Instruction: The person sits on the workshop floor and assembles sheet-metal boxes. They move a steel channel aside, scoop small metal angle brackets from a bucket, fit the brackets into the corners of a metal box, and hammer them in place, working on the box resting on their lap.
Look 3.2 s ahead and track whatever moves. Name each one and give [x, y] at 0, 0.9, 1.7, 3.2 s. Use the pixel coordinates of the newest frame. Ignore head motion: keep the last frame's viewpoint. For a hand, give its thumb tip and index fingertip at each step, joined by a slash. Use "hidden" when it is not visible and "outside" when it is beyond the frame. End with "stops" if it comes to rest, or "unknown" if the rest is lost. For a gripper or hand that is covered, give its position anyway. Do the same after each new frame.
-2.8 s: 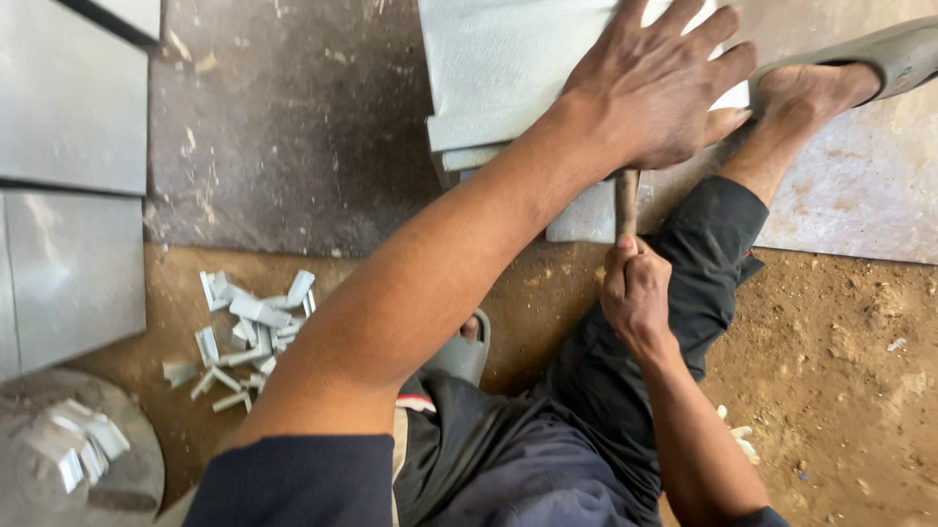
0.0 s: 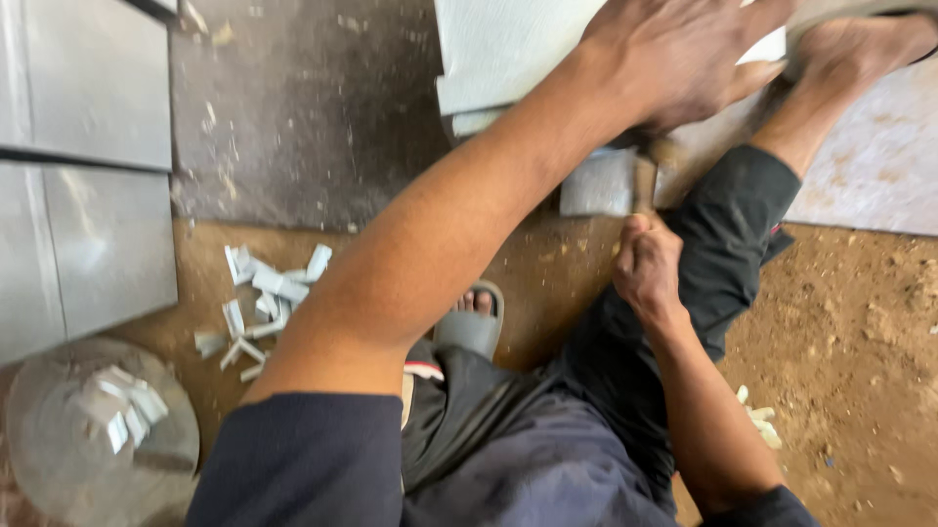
open sheet-metal box: [542, 51] outside [767, 31] [791, 40]
wooden-handled hammer: [645, 190] [574, 300] [574, 300] [541, 222]
left hand: [763, 66]/[774, 0] [632, 52]/[760, 24] [643, 86]/[818, 12] [684, 80]/outside
right hand: [636, 212]/[632, 242] [653, 123]/[671, 116] [703, 137]/[706, 127] [510, 226]/[527, 259]

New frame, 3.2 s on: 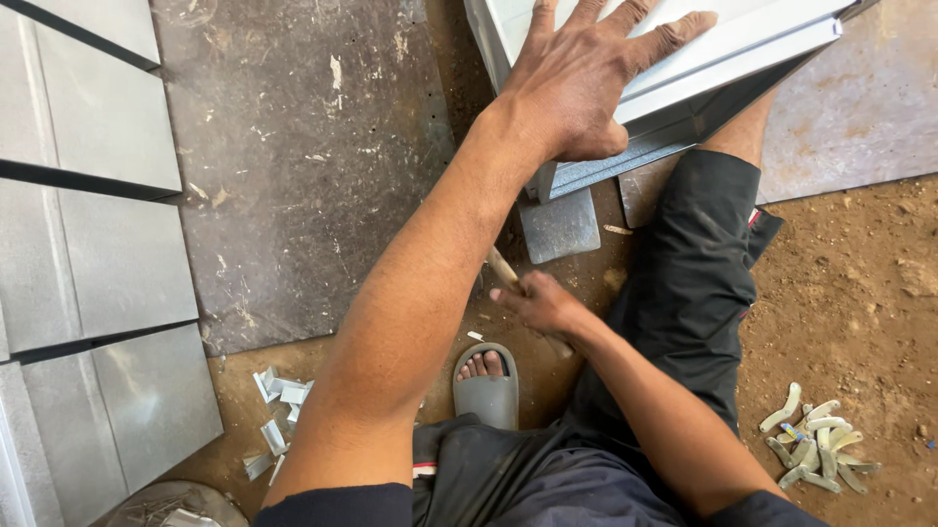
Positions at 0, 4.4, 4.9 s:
open sheet-metal box: [660, 66] hidden [520, 30]
wooden-handled hammer: [510, 278] [627, 254] [565, 338]
right hand: [493, 286]/[518, 311] [611, 276]/[619, 316] [549, 348]/[563, 354]

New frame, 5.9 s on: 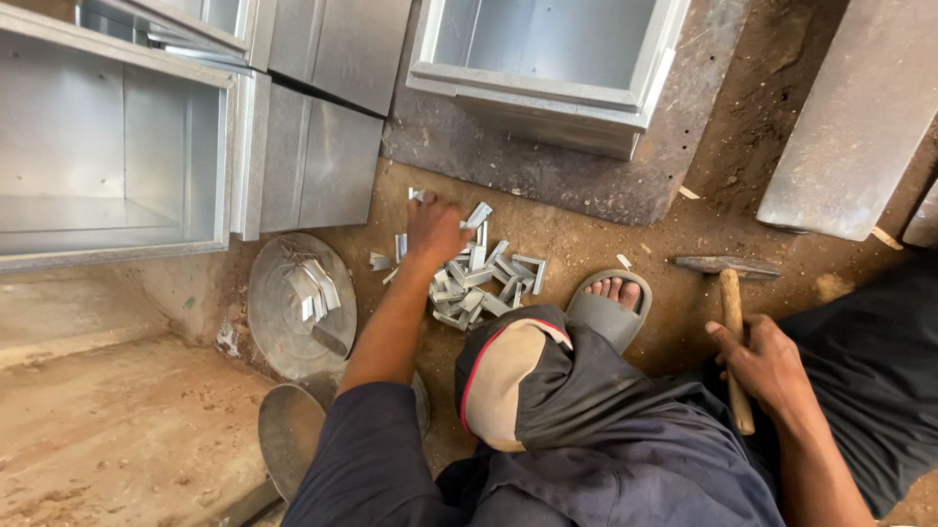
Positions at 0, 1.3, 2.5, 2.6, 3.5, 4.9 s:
open sheet-metal box: [542, 51] [568, 8] [570, 69] [578, 73] [583, 48] [573, 58]
wooden-handled hammer: [733, 322] [750, 341] [750, 341] [750, 341] [880, 199] [831, 168]
small metal angle bracket: hidden [772, 284] [756, 141] [771, 140] [814, 57] [805, 36]
left hand: [469, 219]/[460, 206] [606, 142]/[640, 31] [734, 177]/[848, 104] [737, 168]/[852, 99] [787, 85]/[849, 30] [789, 81]/outside
right hand: [715, 327]/[736, 340] [795, 279]/[796, 249] [786, 147]/[787, 120] [788, 188]/[799, 155] [860, 184]/[793, 224] [886, 152]/[803, 203]

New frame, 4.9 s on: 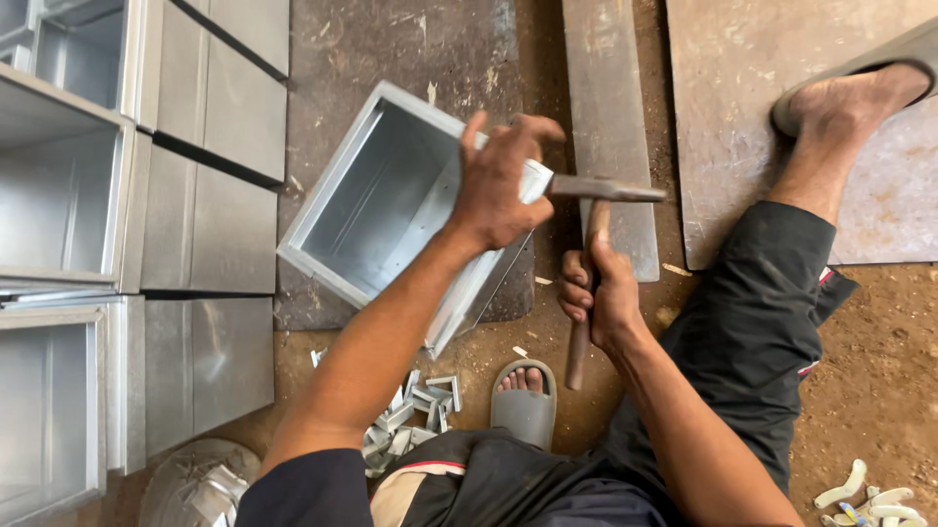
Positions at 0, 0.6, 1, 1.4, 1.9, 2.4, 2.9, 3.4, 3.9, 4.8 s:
open sheet-metal box: [410, 217] [414, 216] [411, 214] [421, 207] [445, 210] [449, 242] [515, 295] [520, 127] [540, 140] [559, 147]
wooden-handled hammer: [594, 249] [644, 217] [615, 236] [612, 264] [611, 395] [611, 395] [611, 395] [611, 395] [611, 395] [656, 273]
small metal angle bracket: [536, 180] [544, 180] [538, 178] [538, 170] [587, 217] [609, 254] hidden hidden hidden hidden
left hand: [544, 204]/[558, 139] [540, 204]/[557, 141] [541, 201]/[552, 140] [553, 190]/[551, 134] [584, 240]/[610, 179] [605, 296]/[659, 229] [523, 212]/[541, 160] [584, 165]/[659, 118] [724, 158]/[706, 133] [748, 142]/[735, 115]
right hand: [621, 230]/[597, 273] [643, 205]/[628, 249] [626, 207]/[613, 244] [612, 241]/[614, 278] [621, 279]/[632, 269] [594, 276]/[619, 269] [609, 341]/[634, 369] [640, 245]/[638, 239] [645, 247]/[658, 250] [666, 294]/[668, 331]

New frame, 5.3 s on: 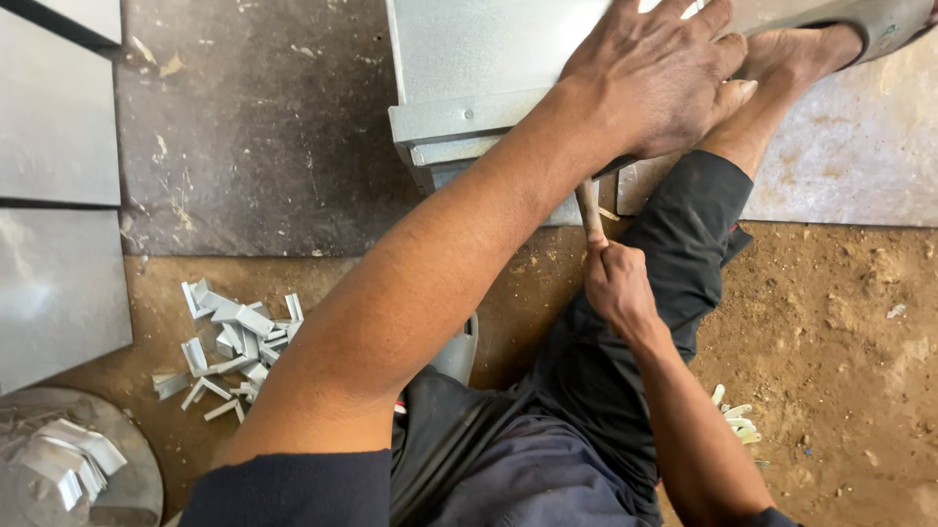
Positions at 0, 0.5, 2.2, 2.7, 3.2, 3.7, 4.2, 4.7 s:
open sheet-metal box: [506, 73] hidden [503, 73] [498, 82] [507, 48] [519, 3] [527, 2] [520, 26]
wooden-handled hammer: [591, 217] [592, 220] [588, 217] [588, 222] [586, 224] [533, 307] [570, 328] [570, 328]
right hand: [594, 240]/[595, 273] [598, 242]/[594, 276] [590, 244]/[590, 277] [592, 251]/[595, 279] [596, 245]/[594, 273] [527, 307]/[557, 296] [635, 153]/[641, 137] [649, 163]/[660, 141]

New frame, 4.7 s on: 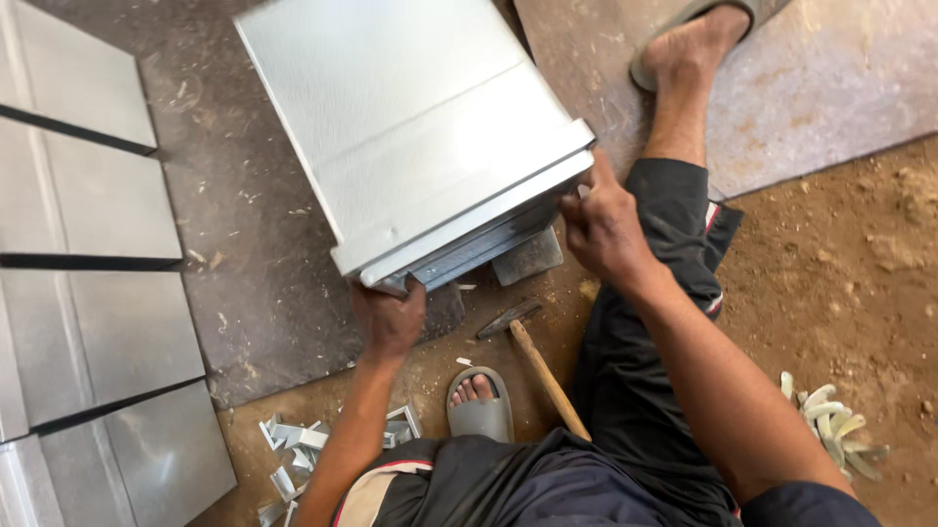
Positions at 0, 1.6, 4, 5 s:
open sheet-metal box: [418, 146] [594, 136] hidden hidden
wooden-handled hammer: [541, 369] [497, 336] [548, 258] [556, 265]
left hand: [417, 272]/[386, 246] [558, 166]/[633, 68] unknown
right hand: [568, 200]/[568, 180] [490, 347]/[524, 359] [568, 278]/[585, 307] [575, 281]/[588, 303]

